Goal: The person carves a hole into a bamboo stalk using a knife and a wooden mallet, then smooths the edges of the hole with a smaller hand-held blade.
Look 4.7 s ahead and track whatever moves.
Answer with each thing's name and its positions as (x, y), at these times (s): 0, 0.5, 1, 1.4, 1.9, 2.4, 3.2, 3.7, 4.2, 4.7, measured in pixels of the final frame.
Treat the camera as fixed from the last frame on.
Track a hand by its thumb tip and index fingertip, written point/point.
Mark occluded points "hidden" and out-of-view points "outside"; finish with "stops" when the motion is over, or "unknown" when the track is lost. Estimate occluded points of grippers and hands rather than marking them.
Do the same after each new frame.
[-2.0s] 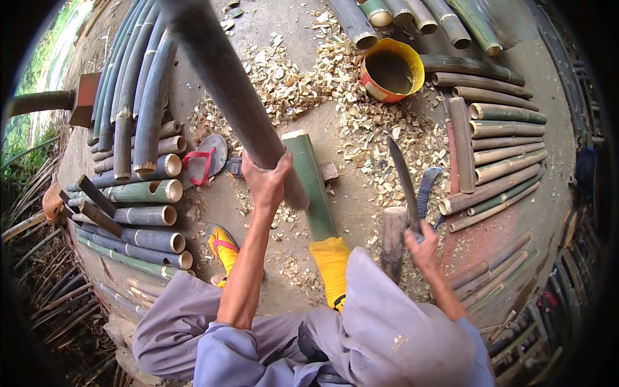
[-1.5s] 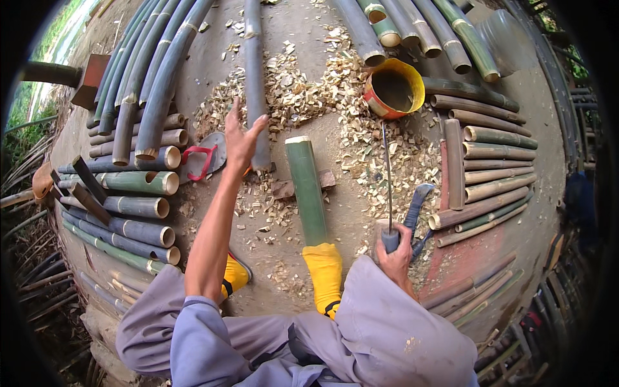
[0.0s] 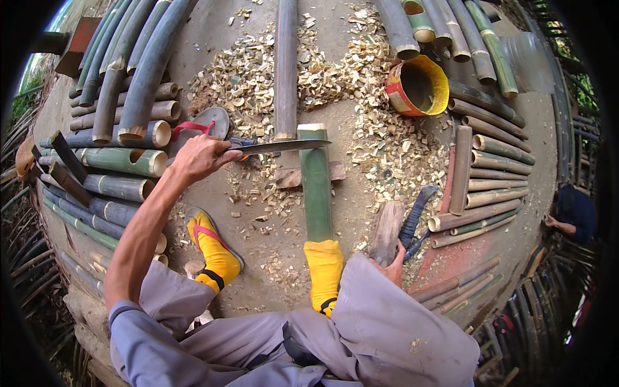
grey bamboo pole: (286, 53) (286, 53) (286, 53) (286, 53) (335, 22) (343, 34) stops
long straight knife: (273, 147) (259, 148) (264, 149) (270, 148) (278, 148) (278, 148) (266, 145) stops
wooden log mallet: (388, 232) (457, 144) (397, 68) (369, 174) (368, 214) (370, 212) (370, 220) (370, 220) (370, 220) (369, 207)
green bamboo stalk: (315, 186) (315, 186) (315, 186) (315, 186) (315, 186) (315, 186) (314, 190) (323, 203) (317, 190) (317, 190)
left hand: (237, 155)/(222, 155) (236, 152)/(216, 153) (240, 153)/(221, 152) (253, 138)/(240, 131) (344, 64)/(313, 52) (241, 150)/(253, 105) (206, 145)/(203, 135) (206, 141)/(203, 133) (212, 151)/(214, 137) (211, 159)/(210, 143)
right hand: (372, 262)/(397, 241) (442, 194)/(457, 135) (389, 97)/(376, 69) (359, 202)/(375, 170) (354, 242)/(381, 223) (356, 239)/(383, 222) (304, 309)/(327, 300) (306, 309)/(327, 301) (326, 289)/(344, 285) (356, 230)/(386, 207)

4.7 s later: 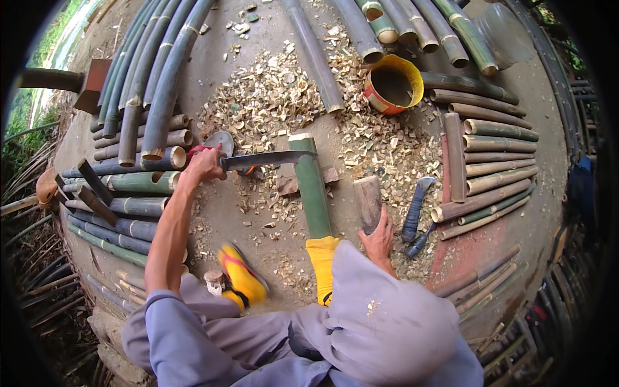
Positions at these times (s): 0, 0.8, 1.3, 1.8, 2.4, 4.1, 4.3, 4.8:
long straight knife: (259, 159) (256, 170) (264, 193) (263, 191) (264, 190) (248, 195) (250, 158) (256, 159)
wooden log mallet: (369, 206) (369, 194) (348, 187) (346, 185) (332, 239) (380, 227) (379, 224) (372, 165)
left hand: (220, 176)/(219, 163) (225, 188)/(221, 182) (230, 206)/(225, 197) (229, 204)/(225, 195) (224, 202)/(225, 193) (214, 210)/(213, 194) (217, 181)/(213, 173) (220, 178)/(216, 170)
right hand: (361, 230)/(386, 204) (358, 225)/(383, 191) (346, 220)/(366, 184) (346, 217)/(364, 180) (363, 236)/(341, 212) (382, 259)/(392, 219) (380, 255)/(394, 215) (367, 207)/(391, 151)

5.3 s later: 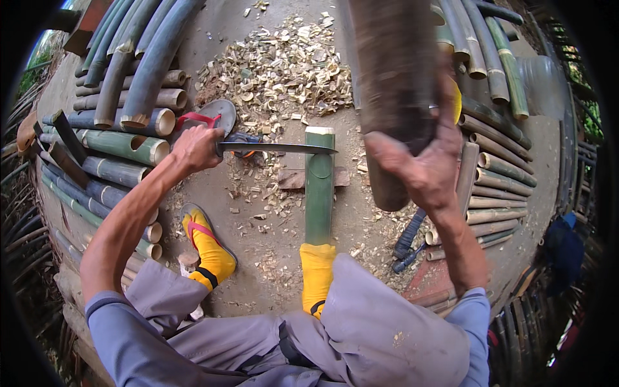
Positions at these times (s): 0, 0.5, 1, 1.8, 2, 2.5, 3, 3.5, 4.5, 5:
long straight knife: (267, 147) (271, 150) (269, 156) (270, 177) (270, 177) (270, 176) (271, 173) (303, 116) (481, 215) (481, 215)
wooden log mallet: (395, 87) (426, 91) (392, 198) (377, 218) (375, 214) (330, 214) (327, 210) (371, 211) (360, 217) (360, 217)
left hand: (212, 152)/(213, 143) (215, 154)/(216, 147) (218, 162)/(218, 151) (221, 179)/(221, 170) (218, 177)/(217, 167) (215, 171)/(218, 162) (216, 170)/(220, 160) (341, 203)/(337, 194) (319, 197)/(304, 160) (314, 194)/(299, 160)
right hand: (362, 149)/(415, 60) (354, 157)/(383, 76) (381, 214)/(412, 175) (369, 240)/(398, 201) (367, 238)/(395, 199) (358, 236)/(340, 218) (349, 230)/(335, 208) (347, 254)/(377, 220) (414, 201)/(419, 188) (411, 139)/(409, 138)

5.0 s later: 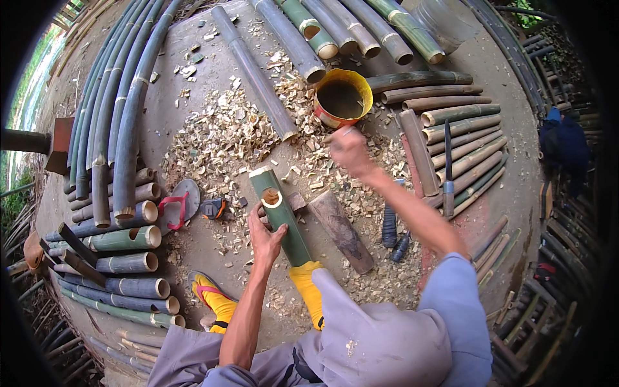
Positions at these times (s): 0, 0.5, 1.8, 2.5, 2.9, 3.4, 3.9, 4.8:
curved carving blade with wrapped handle: (390, 219) (390, 219) (390, 219) (394, 208) (360, 103) (370, 176) (306, 210) (295, 226)
left hand: (286, 226)/(262, 204) (287, 226)/(265, 206) (263, 189)/(257, 164) (265, 195)/(257, 170) (270, 196)/(262, 169) (295, 143)/(292, 142) (309, 215)/(320, 210) (297, 215)/(304, 225)
right hand: (341, 141)/(339, 141) (369, 165)/(369, 154) (322, 329)/(344, 315) (386, 229)/(402, 210) (376, 119)/(372, 103) (369, 193)/(371, 185) (335, 227)/(311, 202) (305, 242)/(297, 220)

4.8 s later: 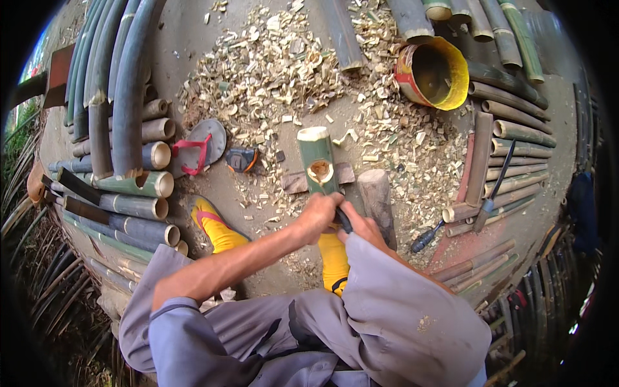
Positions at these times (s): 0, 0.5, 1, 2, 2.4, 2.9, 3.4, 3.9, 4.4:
curved carving blade with wrapped handle: (339, 215) (373, 142) (352, 191) (349, 182) (375, 183) (394, 178) (388, 184) (303, 197) (259, 171)
left hand: (338, 189)/(343, 200) (325, 162)/(341, 149) (343, 180)/(355, 187) (351, 171)/(358, 170) (319, 198)/(323, 189) (253, 167)/(252, 159) (441, 131)/(426, 82) (287, 230)/(278, 205) (236, 178)/(242, 162)
right hand: (340, 224)/(338, 196) (354, 163)/(346, 152) (357, 203)/(349, 184) (364, 188)/(354, 170) (381, 188)/(369, 171) (386, 191)/(385, 171) (380, 193)/(385, 177) (322, 221)/(324, 183) (263, 192)/(260, 162)

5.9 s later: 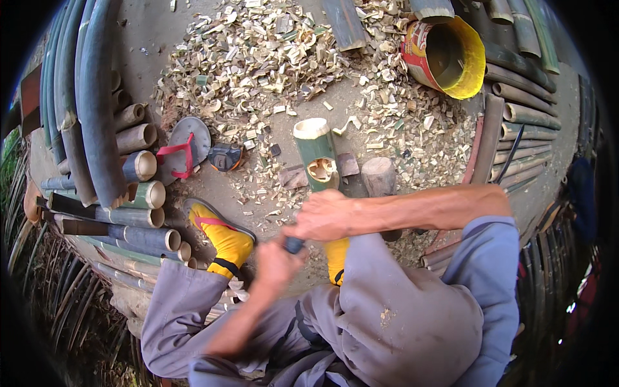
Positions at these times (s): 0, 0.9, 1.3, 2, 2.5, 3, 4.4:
curved carving blade with wrapped handle: (301, 232) (284, 161) (260, 215) (283, 230) (282, 217) (262, 173) (258, 172)
left hand: (302, 248)/(294, 236) (243, 163)/(241, 155) (259, 231)/(254, 216) (285, 244)/(279, 226) (283, 235)/(275, 218) (236, 179)/(237, 162) (236, 176)/(237, 164)
right hand: (309, 228)/(300, 225) (284, 174)/(280, 156) (276, 206)/(265, 201) (297, 224)/(287, 216) (293, 216)/(290, 212) (280, 178)/(268, 155) (276, 175)/(271, 158)

